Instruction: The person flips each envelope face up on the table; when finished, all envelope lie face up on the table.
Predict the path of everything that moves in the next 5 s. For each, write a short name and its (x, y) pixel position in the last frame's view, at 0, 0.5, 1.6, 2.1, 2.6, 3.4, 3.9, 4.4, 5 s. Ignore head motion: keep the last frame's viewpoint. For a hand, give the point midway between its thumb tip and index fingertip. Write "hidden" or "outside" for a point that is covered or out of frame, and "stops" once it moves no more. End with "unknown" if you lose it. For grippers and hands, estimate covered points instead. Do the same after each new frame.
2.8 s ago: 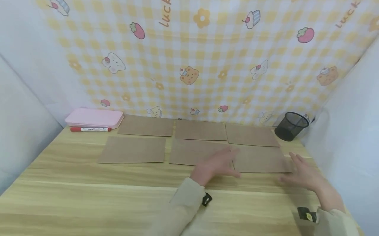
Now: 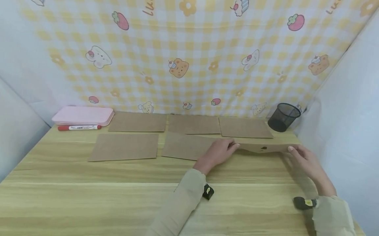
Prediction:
brown paper envelope: (262, 149) (264, 150) (268, 149) (261, 149) (255, 152) stops
left hand: (235, 149) (235, 148) (238, 144) (228, 140) (221, 137) (237, 154) (234, 155) (232, 159) (231, 160)
right hand: (290, 149) (290, 149) (298, 143) (292, 141) (278, 150) (282, 153) (279, 154) (276, 157) (277, 158)

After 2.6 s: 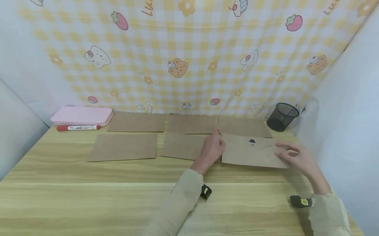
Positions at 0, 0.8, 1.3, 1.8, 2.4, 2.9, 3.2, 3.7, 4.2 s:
left hand: (220, 136) (236, 154) (233, 154) (231, 158) (230, 159) (228, 142) (224, 135) (226, 132) (225, 135)
right hand: (277, 149) (280, 152) (278, 154) (275, 157) (276, 158) (277, 151) (272, 140) (267, 134) (264, 135)

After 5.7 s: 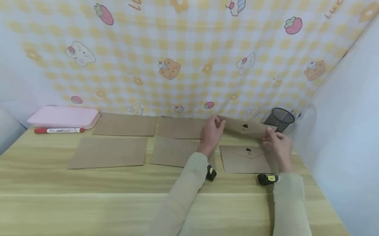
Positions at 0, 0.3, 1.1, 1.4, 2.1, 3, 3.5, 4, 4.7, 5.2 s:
left hand: (221, 123) (223, 120) (220, 119) (223, 125) (223, 128) (224, 139) (228, 140) (228, 136) (182, 148) (160, 160)
right hand: (267, 135) (272, 129) (268, 123) (267, 128) (265, 134) (263, 139) (264, 140) (258, 139) (242, 134) (204, 158)

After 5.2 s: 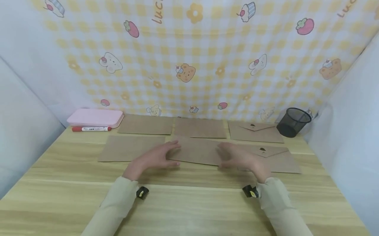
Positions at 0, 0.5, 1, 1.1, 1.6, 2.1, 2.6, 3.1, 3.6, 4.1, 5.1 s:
brown paper envelope: (198, 151) (198, 151) (200, 151) (200, 151) (201, 149) (201, 148) (200, 148) (198, 144) (197, 143) (198, 142) (203, 141)
left hand: (178, 156) (179, 157) (176, 156) (176, 156) (177, 154) (175, 148) (171, 144) (168, 142) (168, 140) (169, 138) (176, 143)
right hand: (218, 155) (217, 160) (219, 161) (219, 161) (220, 159) (224, 151) (225, 143) (222, 142) (215, 142) (215, 141) (220, 137)

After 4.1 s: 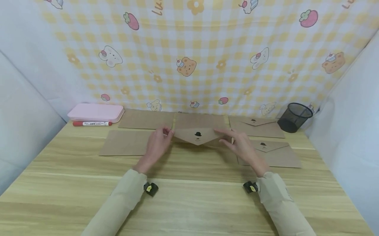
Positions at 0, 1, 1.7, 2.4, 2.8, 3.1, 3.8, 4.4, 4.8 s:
brown paper envelope: (198, 137) (204, 136) (205, 139) (204, 140) (203, 141) (203, 143) (202, 145) stops
left hand: (170, 133) (177, 138) (182, 137) (181, 139) (180, 140) (180, 140) (178, 142) (178, 145) (178, 146)
right hand: (216, 136) (220, 132) (220, 135) (219, 137) (218, 137) (218, 138) (217, 149) (218, 153) (217, 153)

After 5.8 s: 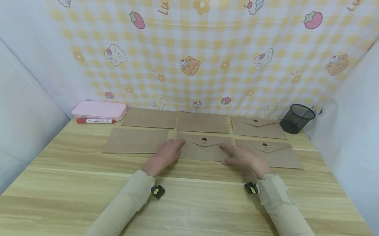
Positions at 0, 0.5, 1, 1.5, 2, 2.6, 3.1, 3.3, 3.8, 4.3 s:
left hand: (181, 146) (181, 147) (178, 147) (182, 130) (188, 128) stops
right hand: (219, 154) (220, 154) (219, 153) (226, 134) (227, 129) (224, 127) (226, 132) (224, 132) (224, 129) (225, 127)

